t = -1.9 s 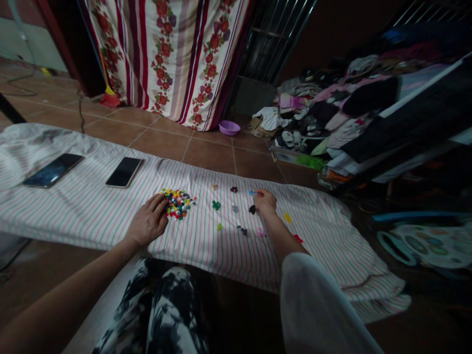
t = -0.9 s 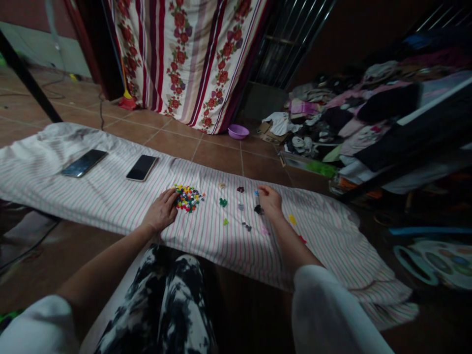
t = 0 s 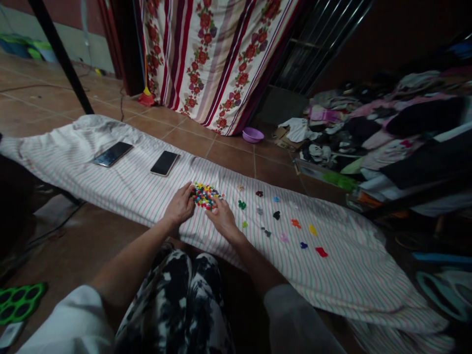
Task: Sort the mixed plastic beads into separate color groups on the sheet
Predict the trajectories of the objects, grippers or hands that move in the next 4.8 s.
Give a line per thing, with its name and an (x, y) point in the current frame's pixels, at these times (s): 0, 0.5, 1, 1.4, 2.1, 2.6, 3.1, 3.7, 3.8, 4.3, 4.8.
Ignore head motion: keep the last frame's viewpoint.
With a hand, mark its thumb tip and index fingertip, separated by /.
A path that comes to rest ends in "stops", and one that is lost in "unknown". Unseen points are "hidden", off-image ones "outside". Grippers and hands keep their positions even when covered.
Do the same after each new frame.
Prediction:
green bead: hidden hidden hidden hidden hidden (185, 188) (226, 185) (241, 199) (241, 199) (243, 199) hidden
left hand: (191, 198)/(195, 185) (198, 208)/(206, 197) (191, 196)/(192, 182) (182, 192)/(184, 183) (186, 192)/(184, 185) (185, 188)/(183, 185) (182, 192)/(185, 191) (185, 194)/(187, 194) stops
right hand: (209, 210)/(210, 199) (209, 206)/(212, 199) (216, 205)/(213, 200) (218, 206)/(214, 200) (196, 201)/(191, 193) (187, 191)/(183, 190) (228, 189)/(224, 185) (245, 200)/(238, 199) (245, 200)/(238, 199) (247, 199)/(240, 197) (213, 208)/(211, 203)

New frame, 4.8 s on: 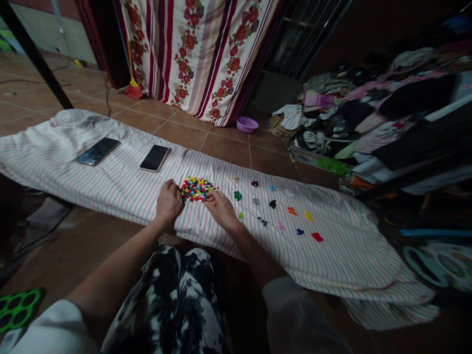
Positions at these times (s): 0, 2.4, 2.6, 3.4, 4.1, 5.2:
light gray bead: (206, 200) (259, 201) (261, 202) hidden hidden hidden
right hand: (207, 201)/(205, 195) (262, 206)/(258, 202) (264, 207)/(259, 201) (225, 201)/(220, 197) (213, 197)/(208, 193) (214, 194)/(215, 195)

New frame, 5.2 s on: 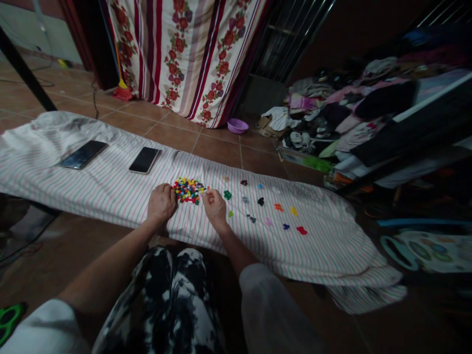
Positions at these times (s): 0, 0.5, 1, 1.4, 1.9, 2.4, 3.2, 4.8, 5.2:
light gray bead: (206, 193) (233, 193) (248, 203) (246, 203) (245, 201) (244, 200) hidden hidden hidden
dark gray bead: hidden hidden hidden hidden hidden hidden (203, 193) (199, 184) (215, 190)
right hand: (205, 194)/(205, 196) (232, 194)/(232, 195) (250, 207)/(248, 206) (248, 206)/(247, 206) (250, 205)/(246, 203) (248, 205)/(245, 203) (206, 197)/(202, 195) (201, 187)/(199, 187) (216, 194)/(215, 191)

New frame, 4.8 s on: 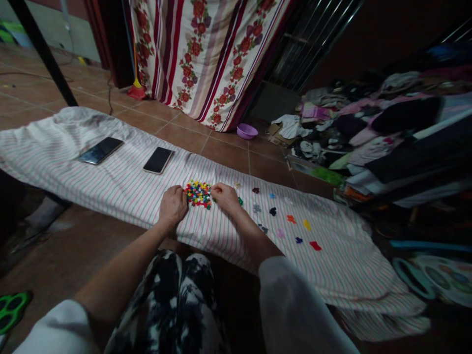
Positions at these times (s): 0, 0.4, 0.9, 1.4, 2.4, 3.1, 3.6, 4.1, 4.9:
dark gray bead: (211, 189) (227, 196) (245, 203) (287, 213) (267, 227) (258, 224) (258, 226) (259, 227) hidden
left hand: (184, 194)/(186, 193) (185, 195)/(186, 195) (188, 201)/(187, 202) (188, 202)/(186, 203) (188, 202)/(185, 203) (186, 200)/(185, 201) (185, 198)/(185, 200) (186, 197)/(186, 198) (183, 194)/(186, 195)
right hand: (213, 192)/(211, 192) (229, 200)/(227, 197) (248, 209)/(242, 203) (287, 218)/(285, 213) (272, 232)/(266, 226) (265, 232)/(257, 223) (262, 233)/(258, 226) (263, 234)/(259, 229) (246, 213)/(240, 208)

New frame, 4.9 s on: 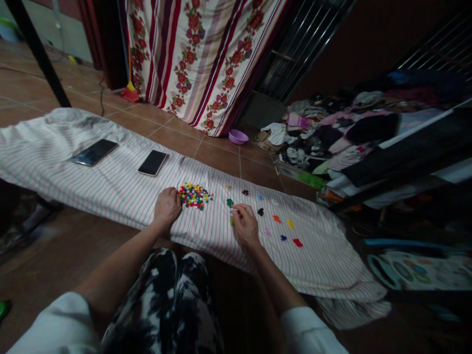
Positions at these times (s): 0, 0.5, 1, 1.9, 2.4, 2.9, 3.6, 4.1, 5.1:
dark gray bead: hidden (197, 190) (194, 189) (237, 207) (248, 223) (246, 224) hidden hidden hidden
right hand: (236, 212)/(231, 207) (199, 192)/(196, 191) (196, 192)/(192, 192) (240, 212)/(235, 208) (252, 226)/(246, 223) stops

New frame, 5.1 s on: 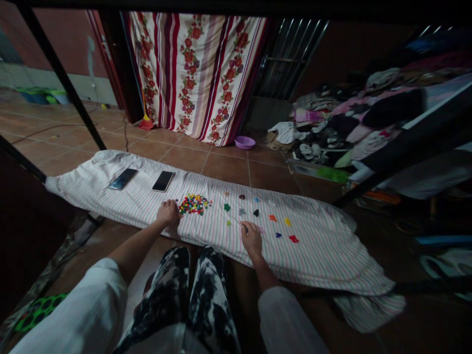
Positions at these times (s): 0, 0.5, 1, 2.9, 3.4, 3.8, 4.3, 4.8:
right hand: (244, 228)/(239, 225) (245, 228)/(240, 225) (245, 228)/(240, 225) (242, 231)/(241, 226) (234, 223)/(232, 218) (213, 213)/(208, 210) (205, 205)/(201, 205) (202, 201)/(201, 203)

